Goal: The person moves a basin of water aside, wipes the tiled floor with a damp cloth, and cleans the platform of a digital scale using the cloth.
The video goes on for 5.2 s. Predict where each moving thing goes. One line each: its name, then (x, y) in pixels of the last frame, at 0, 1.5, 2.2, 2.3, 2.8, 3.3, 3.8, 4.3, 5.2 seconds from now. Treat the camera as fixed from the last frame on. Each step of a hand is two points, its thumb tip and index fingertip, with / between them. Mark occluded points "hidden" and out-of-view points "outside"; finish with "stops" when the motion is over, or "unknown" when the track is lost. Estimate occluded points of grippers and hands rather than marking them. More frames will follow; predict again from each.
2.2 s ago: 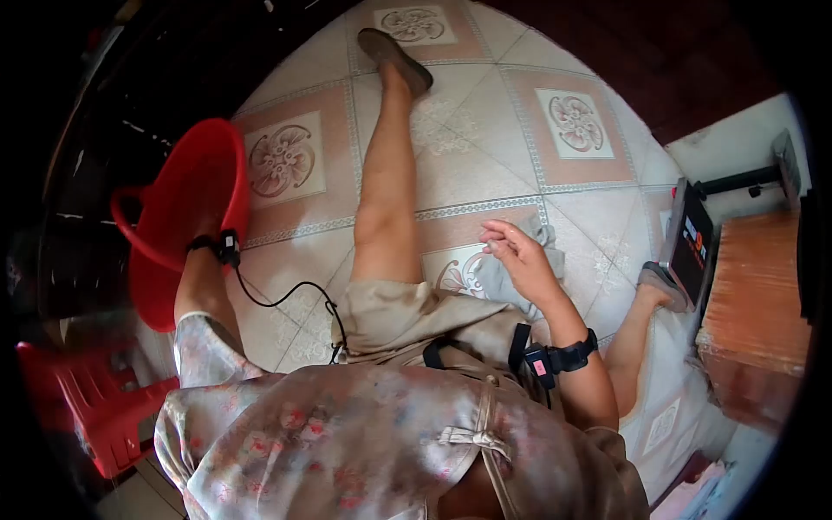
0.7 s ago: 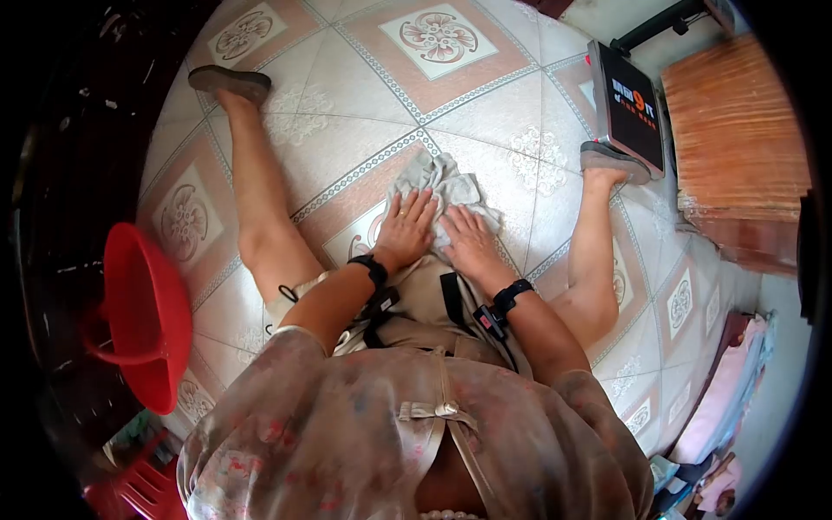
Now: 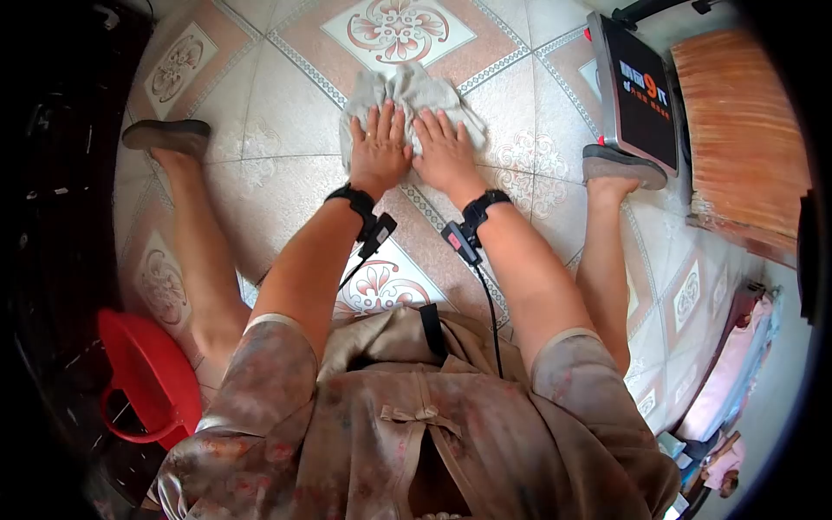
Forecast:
light grey cloth: (410, 114) (497, 163) (394, 194) (400, 160) (442, 87) (356, 195) (471, 144) (486, 133) (315, 113)
left hand: (407, 145)/(398, 110) (486, 215)/(499, 176) (401, 253)/(392, 213) (406, 214)/(398, 173) (445, 126)/(444, 94) (349, 256)/(341, 222) (464, 193)/(469, 156) (481, 182)/(484, 147) (300, 119)/(285, 97)
right hand: (417, 155)/(417, 120) (508, 193)/(510, 157) (415, 214)/(397, 190) (423, 173)/(404, 149) (472, 99)/(462, 72) (383, 231)/(368, 195) (495, 169)/(506, 137) (506, 160)/(520, 133) (340, 147)/(336, 115)

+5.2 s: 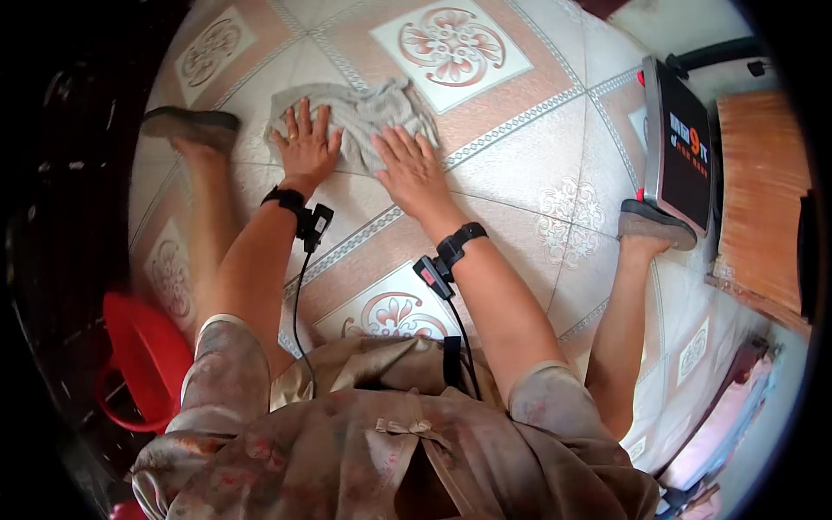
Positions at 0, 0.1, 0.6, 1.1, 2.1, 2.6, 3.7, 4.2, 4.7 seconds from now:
light grey cloth: (354, 126) (393, 99) (523, 170) (457, 256) (543, 187) (503, 240) stops
left hand: (338, 132)/(324, 105) (377, 110)/(364, 82) (508, 217)/(519, 179) (426, 303)/(440, 266) (520, 246)/(538, 211) (474, 294)/(490, 259) (464, 278)/(479, 243) stops
right hand: (379, 172)/(378, 136) (416, 145)/(420, 112) (536, 216)/(548, 188) (471, 306)/(481, 275) (547, 207)/(573, 182) (507, 267)/(533, 235) (568, 168)/(584, 151) (622, 195)/(625, 176) (623, 196)/(624, 178)

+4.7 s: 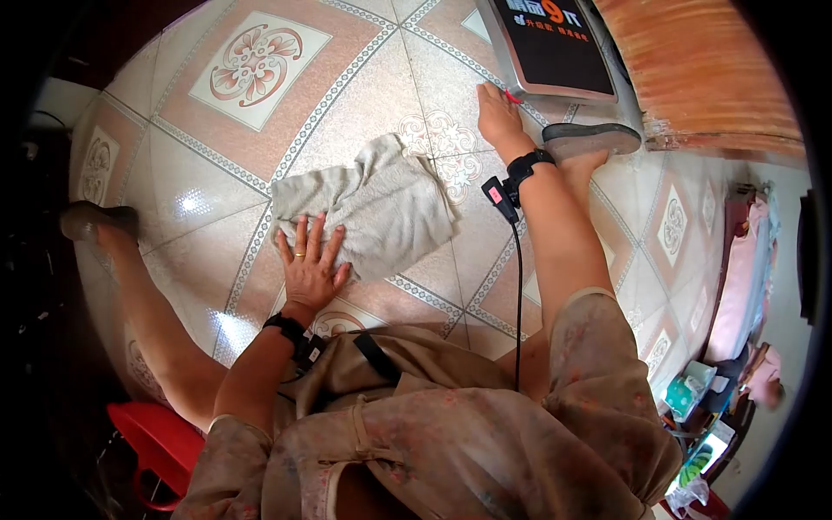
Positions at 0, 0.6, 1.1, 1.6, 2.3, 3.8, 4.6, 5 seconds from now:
light grey cloth: (365, 212) (362, 216) (360, 219) (421, 181) (367, 167) (442, 214) (439, 260) (460, 247)
right hand: (485, 105)/(479, 87) (482, 105)/(474, 87) (382, 221)/(388, 188) (438, 168)/(466, 136) (382, 170)/(398, 130) (439, 222)/(467, 191) (413, 273)/(417, 239) (475, 222)/(485, 187)

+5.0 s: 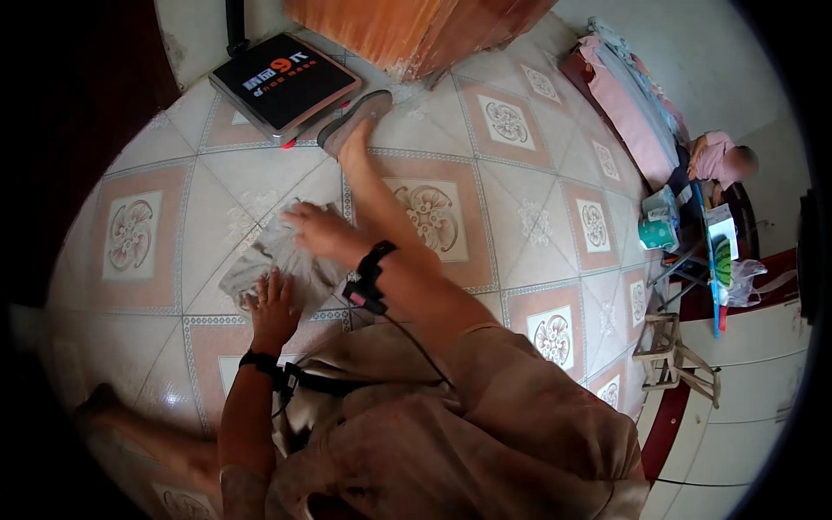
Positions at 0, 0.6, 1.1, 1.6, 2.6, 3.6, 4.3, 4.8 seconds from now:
light grey cloth: (286, 260) (284, 285) (284, 285) (284, 285) (315, 204) (506, 241) (288, 279) (293, 302)
left hand: (299, 311)/(288, 276) (245, 370)/(227, 343) (259, 382)/(242, 354) (262, 367)/(245, 335) (258, 338)/(244, 310) (255, 323)/(239, 289) (259, 336)/(236, 304) (292, 342)/(296, 314)
right hand: (295, 240)/(284, 214) (390, 226)/(384, 208) (359, 256)/(349, 240) (351, 226)/(338, 212) (314, 219)/(310, 195) (488, 240)/(500, 232) (294, 263)/(281, 244) (437, 210)/(429, 194)

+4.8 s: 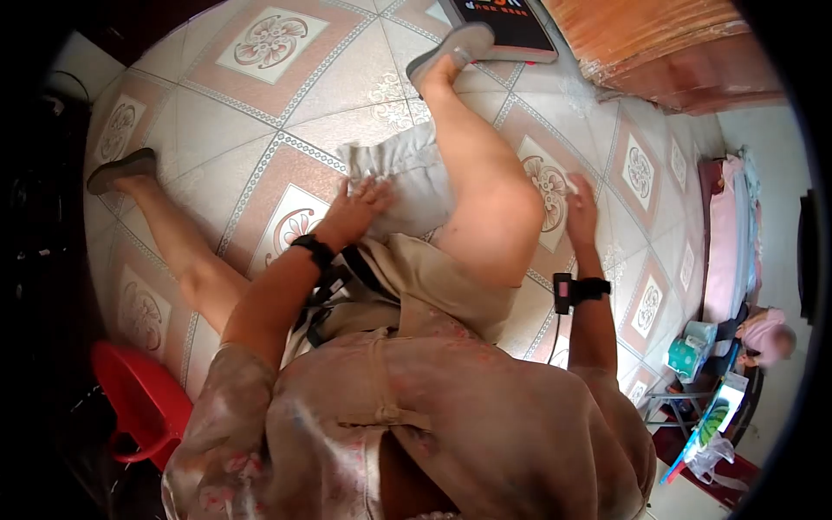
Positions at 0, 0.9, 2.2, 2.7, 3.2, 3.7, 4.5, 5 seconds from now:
light grey cloth: (400, 182) (298, 180) (312, 186) (312, 186) (313, 170) (303, 183) (302, 133) (281, 196)
left hand: (371, 217)/(393, 195) (286, 243)/(282, 212) (263, 300)/(267, 292) (315, 264)/(317, 253) (315, 184)/(315, 153) (314, 224)/(302, 184) (314, 158)/(302, 126) (295, 219)/(275, 190)
right hand: (568, 192)/(569, 175) (367, 205)/(343, 191) (397, 280)/(392, 268) (359, 283)/(369, 275) (348, 182)/(332, 151) (331, 216)/(316, 185) (328, 148)/(319, 122) (300, 205)/(286, 181)

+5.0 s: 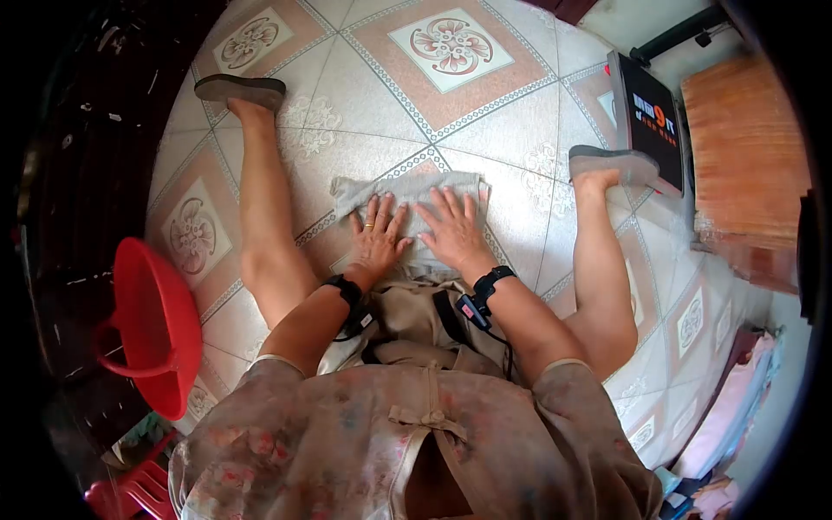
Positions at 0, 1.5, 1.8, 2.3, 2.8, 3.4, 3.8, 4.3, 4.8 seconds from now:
light grey cloth: (411, 216) (402, 215) (422, 175) (437, 141) (438, 151) (500, 86) (491, 85) (448, 138) (458, 154)
left hand: (409, 240)/(404, 203) (403, 234)/(393, 198) (416, 185)/(412, 149) (427, 175)/(429, 142) (421, 187)/(428, 160) (503, 118)/(504, 86) (486, 123)/(494, 92) (430, 178)/(439, 150) (662, 76)/(665, 96)
right hand: (423, 232)/(419, 202) (418, 236)/(414, 208) (437, 187)/(434, 157) (457, 174)/(450, 148) (455, 192)/(453, 167) (509, 100)/(527, 86) (500, 111)/(515, 90) (462, 172)/(473, 147) (469, 203)/(472, 179)

